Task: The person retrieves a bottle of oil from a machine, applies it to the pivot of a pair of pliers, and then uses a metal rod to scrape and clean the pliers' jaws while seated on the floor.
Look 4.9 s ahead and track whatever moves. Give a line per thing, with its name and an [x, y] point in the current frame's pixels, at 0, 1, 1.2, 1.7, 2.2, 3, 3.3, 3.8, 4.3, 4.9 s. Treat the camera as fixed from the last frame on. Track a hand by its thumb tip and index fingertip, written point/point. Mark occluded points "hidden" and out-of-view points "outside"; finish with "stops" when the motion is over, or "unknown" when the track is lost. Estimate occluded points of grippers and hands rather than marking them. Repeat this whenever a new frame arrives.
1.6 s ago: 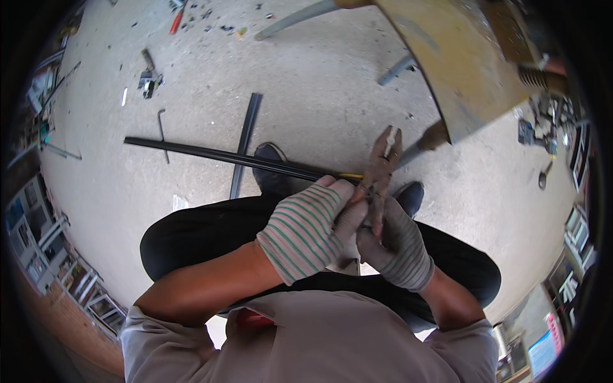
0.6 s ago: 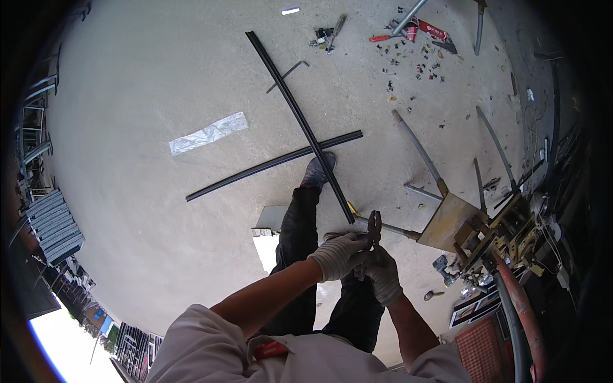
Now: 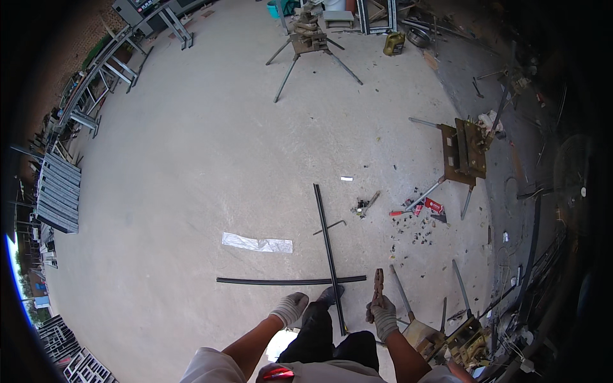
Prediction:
rusty pliers with red handles: [378, 285] [396, 147] [362, 124] [303, 77] [264, 29] [276, 18] outside outside outside outside
left hand: [307, 299]/[306, 299] [199, 104]/[205, 109] [159, 34]/[164, 39] outside unknown
right hand: [371, 303]/[371, 303] [395, 160]/[393, 161] [362, 135]/[361, 137] [300, 83]/[302, 88] [262, 33]/[263, 35] [266, 26]/[265, 27] [254, 0]/[253, 1] outside outside outside

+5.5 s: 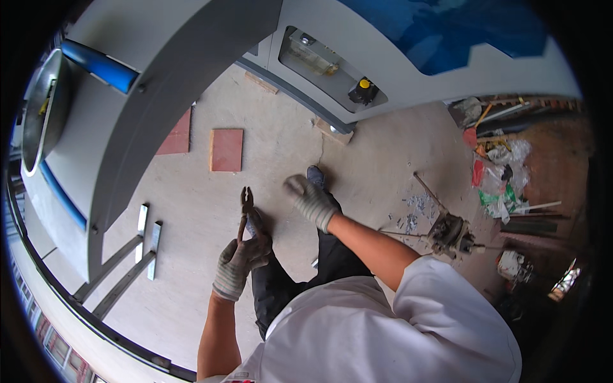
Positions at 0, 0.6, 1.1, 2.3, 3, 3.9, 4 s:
rusty pliers with red handles: [246, 208] [306, 203] [292, 192] [148, 277] [134, 326] [132, 349] [132, 350]
small squeeze bottle of yellow oil: [329, 68] [330, 74] [337, 80] [256, 269] [226, 374] outside outside
left hand: [245, 242]/[257, 239] [311, 221]/[316, 221] [302, 211]/[306, 210] [210, 326]/[201, 304] [206, 357]/[197, 334] [205, 358]/[199, 348] [206, 359]/[199, 349]
right hand: [285, 187]/[289, 184] [337, 73]/[340, 74] [330, 78]/[336, 77] [263, 248]/[244, 235] [242, 329]/[230, 308] [247, 338]/[241, 315] [247, 338]/[241, 316]

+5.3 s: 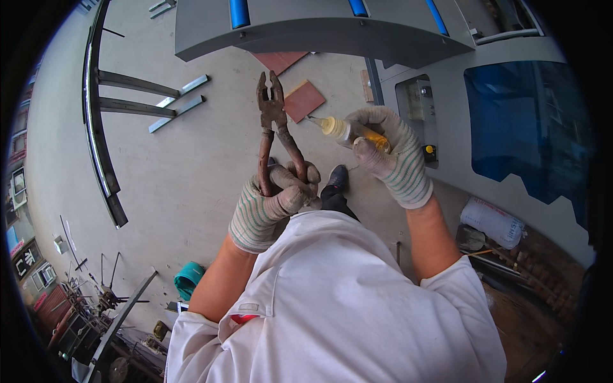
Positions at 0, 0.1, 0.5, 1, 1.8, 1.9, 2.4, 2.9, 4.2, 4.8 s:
rusty pliers with red handles: [273, 113] [284, 116] [299, 121] [299, 122] [297, 121] [298, 122] [298, 122] [299, 122] [295, 131] [295, 132]
small squeeze bottle of yellow oil: [356, 135] [358, 131] [360, 127] [356, 123] [351, 119] [351, 119] [348, 118] [344, 120] [342, 131] [346, 132]
left hand: [293, 197]/[304, 195] [304, 203]/[312, 204] [316, 206]/[320, 201] [317, 203]/[320, 199] [314, 198]/[317, 196] [315, 198]/[318, 197] [317, 200]/[321, 197] [320, 201]/[322, 196] [316, 212]/[316, 207] [312, 214]/[315, 209]
right hand: [353, 146]/[354, 124] [352, 144]/[355, 120] [351, 142]/[357, 113] [346, 136]/[352, 105] [351, 137]/[348, 101] [352, 138]/[347, 102] [353, 138]/[341, 102] [348, 141]/[337, 102] [349, 151]/[335, 113] [351, 152]/[341, 114]

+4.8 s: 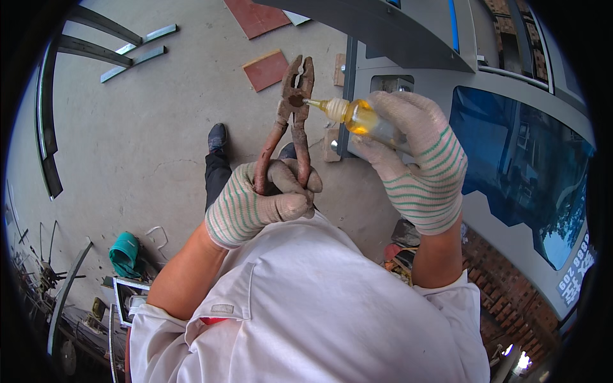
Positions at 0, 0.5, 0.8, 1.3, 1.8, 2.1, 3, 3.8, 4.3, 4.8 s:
rusty pliers with red handles: [295, 102] [290, 101] [291, 103] [288, 99] [292, 100] [300, 108] [299, 113] [291, 110] [273, 104] [270, 103]
small squeeze bottle of yellow oil: [368, 121] [370, 124] [369, 124] [367, 120] [373, 121] [366, 121] [351, 126] [349, 123] [362, 127] [354, 125]
left hand: [302, 210]/[300, 201] [294, 210]/[297, 206] [282, 219]/[291, 217] [276, 211]/[287, 216] [302, 210]/[298, 201] [310, 203]/[303, 192] [298, 184]/[287, 174] [294, 183]/[283, 174] [286, 211]/[279, 203] [228, 205]/[276, 177]
right hand: [363, 144]/[373, 99] [364, 147]/[376, 103] [361, 148]/[373, 104] [360, 143]/[372, 97] [366, 144]/[378, 100] [362, 144]/[369, 99] [358, 148]/[351, 105] [349, 143]/[353, 99] [352, 145]/[369, 107] [344, 145]/[363, 105]

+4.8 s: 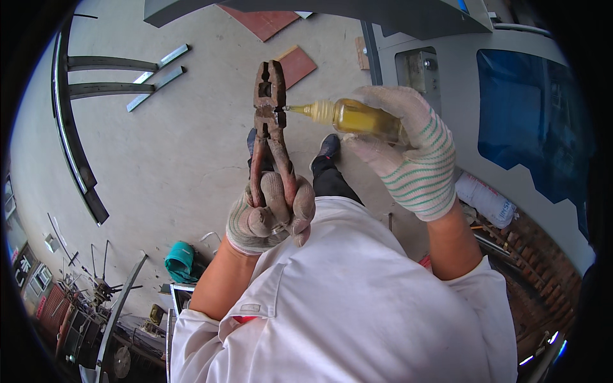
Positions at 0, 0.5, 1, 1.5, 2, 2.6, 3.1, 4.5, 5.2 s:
rusty pliers with red handles: [269, 115] [267, 118] [263, 118] [263, 105] [299, 105] [301, 110] [298, 111] [297, 106] [293, 112]
small squeeze bottle of yellow oil: [360, 119] [343, 119] [336, 119] [369, 111] [373, 109] [367, 117] [351, 119] [348, 115] [351, 120]
left hand: [245, 219]/[292, 183] [224, 215]/[269, 141] [222, 213]/[260, 139] [271, 217]/[286, 206] [322, 193]/[313, 183] [310, 173]/[297, 168] [295, 169]/[282, 149] [285, 164]/[277, 148] [273, 170]/[266, 156]
right hand: [355, 141]/[364, 95] [349, 143]/[350, 97] [346, 143]/[337, 96] [364, 137]/[372, 89] [372, 131]/[376, 85] [360, 141]/[368, 94] [351, 145]/[351, 96] [348, 143]/[350, 92] [355, 147]/[352, 98]

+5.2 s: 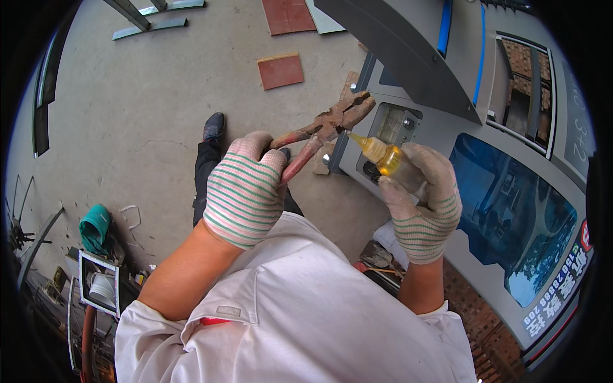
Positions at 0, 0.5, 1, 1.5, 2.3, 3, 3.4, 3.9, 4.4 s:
rusty pliers with red handles: [329, 126] [318, 121] [312, 119] [313, 128] [316, 126] [324, 127] [324, 129] [325, 126] [330, 124]
small squeeze bottle of yellow oil: [395, 164] [394, 165] [384, 162] [382, 164] [384, 160] [375, 166] [375, 166] [375, 164] [383, 163]
left hand: [279, 172]/[280, 155] [306, 192]/[293, 178] [297, 222]/[286, 216] [288, 229]/[282, 227] [298, 228]/[286, 224] [307, 226]/[295, 222] [308, 227]/[295, 217] [311, 225]/[300, 216] [315, 223]/[304, 211]
right hand: [383, 185]/[409, 150] [380, 184]/[408, 150] [372, 180]/[396, 147] [369, 181]/[395, 148] [373, 176]/[398, 144] [358, 185]/[387, 147] [360, 185]/[387, 148] [362, 183]/[386, 147] [373, 178]/[395, 146]

